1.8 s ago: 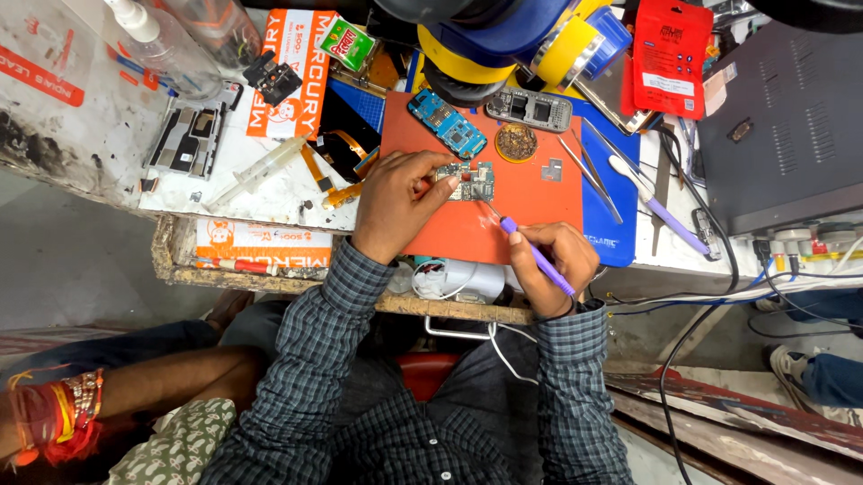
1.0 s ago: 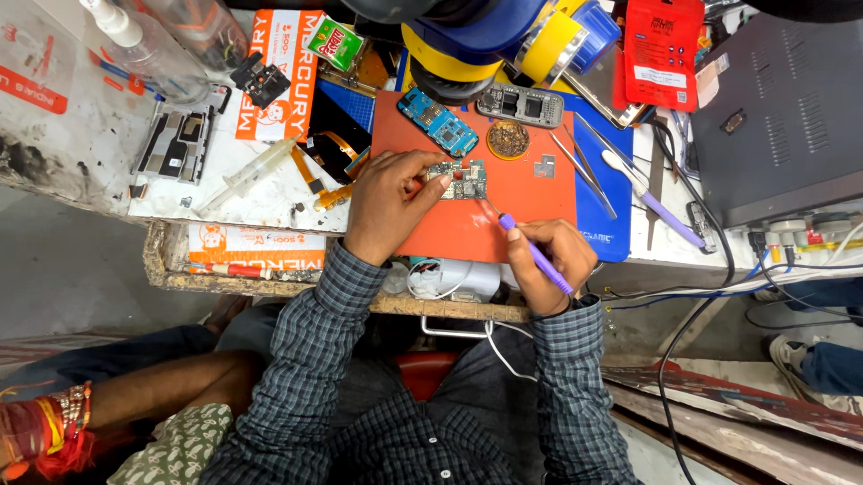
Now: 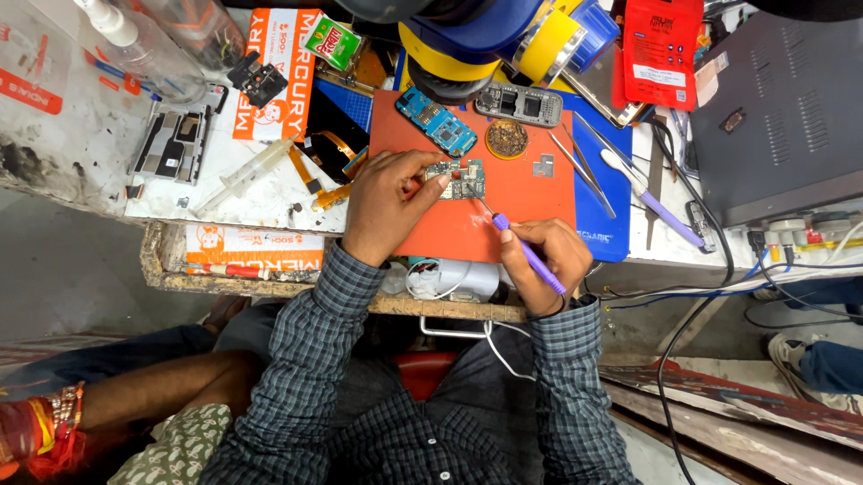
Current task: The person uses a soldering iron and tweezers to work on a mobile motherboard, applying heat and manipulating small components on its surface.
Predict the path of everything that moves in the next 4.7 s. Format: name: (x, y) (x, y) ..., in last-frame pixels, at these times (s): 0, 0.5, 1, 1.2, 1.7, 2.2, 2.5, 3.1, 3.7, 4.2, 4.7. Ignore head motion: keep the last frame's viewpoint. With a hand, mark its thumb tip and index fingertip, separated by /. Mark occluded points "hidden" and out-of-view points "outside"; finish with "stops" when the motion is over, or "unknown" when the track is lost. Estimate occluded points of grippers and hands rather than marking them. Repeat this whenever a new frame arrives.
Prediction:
purple-handled blade tool: (520, 245) (520, 246) (518, 247) (518, 246) (518, 246) (519, 245) (533, 249) (557, 242) (545, 240) (539, 240) (553, 252)
left hand: (445, 181)/(439, 161) (444, 180)/(437, 161) (445, 181)/(438, 162) (445, 180)/(439, 161) (444, 181)/(438, 161) (443, 182)/(437, 162) (446, 181)/(438, 160) (424, 193)/(406, 159) (325, 203)/(305, 179) (414, 232)/(400, 210) (413, 233)/(399, 211)
right hand: (503, 231)/(518, 234) (505, 234)/(518, 235) (501, 236)/(515, 235) (502, 234)/(515, 234) (503, 234)/(516, 236) (503, 233)/(518, 235) (523, 232)/(532, 238) (550, 228)/(567, 223) (535, 229)/(546, 221) (529, 224)/(537, 219) (542, 269)/(521, 248)

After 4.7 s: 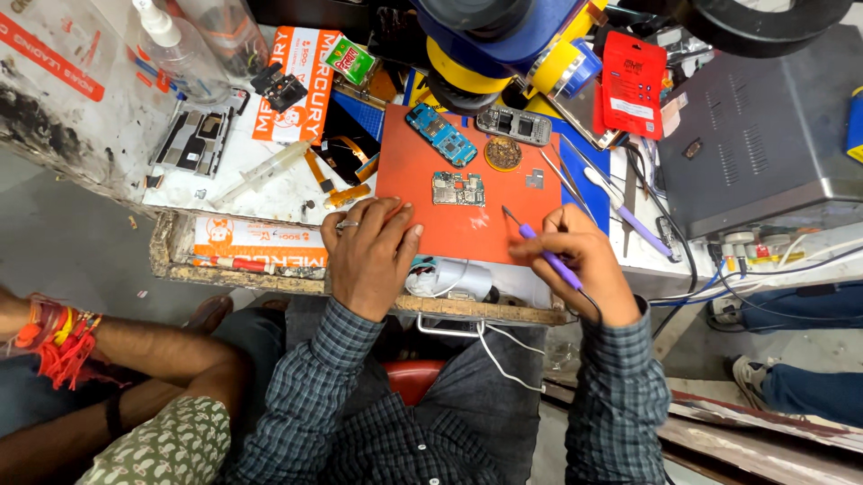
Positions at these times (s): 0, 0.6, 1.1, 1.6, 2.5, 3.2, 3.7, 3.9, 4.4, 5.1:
purple-handled blade tool: (543, 249) (656, 272) (658, 194) (543, 206) (521, 237) (507, 238) (513, 224) (521, 220) (518, 222) (513, 237)
white and purple toothbrush: (627, 216) (627, 216) (625, 190) (520, 214) (510, 232) (498, 238) (501, 229) (507, 224) (505, 225) (500, 239)
left hand: (418, 230)/(405, 211) (416, 232)/(406, 211) (446, 200)/(432, 166) (446, 206)/(444, 173) (444, 205)/(445, 179) stops
right hand: (533, 266)/(515, 246) (659, 283)/(634, 264) (631, 211)/(634, 204) (531, 236)/(523, 209) (525, 264)/(513, 240) (507, 269)/(485, 220) (516, 252)/(494, 212) (523, 251)/(500, 205) (520, 256)/(506, 225) (508, 265)/(498, 246)

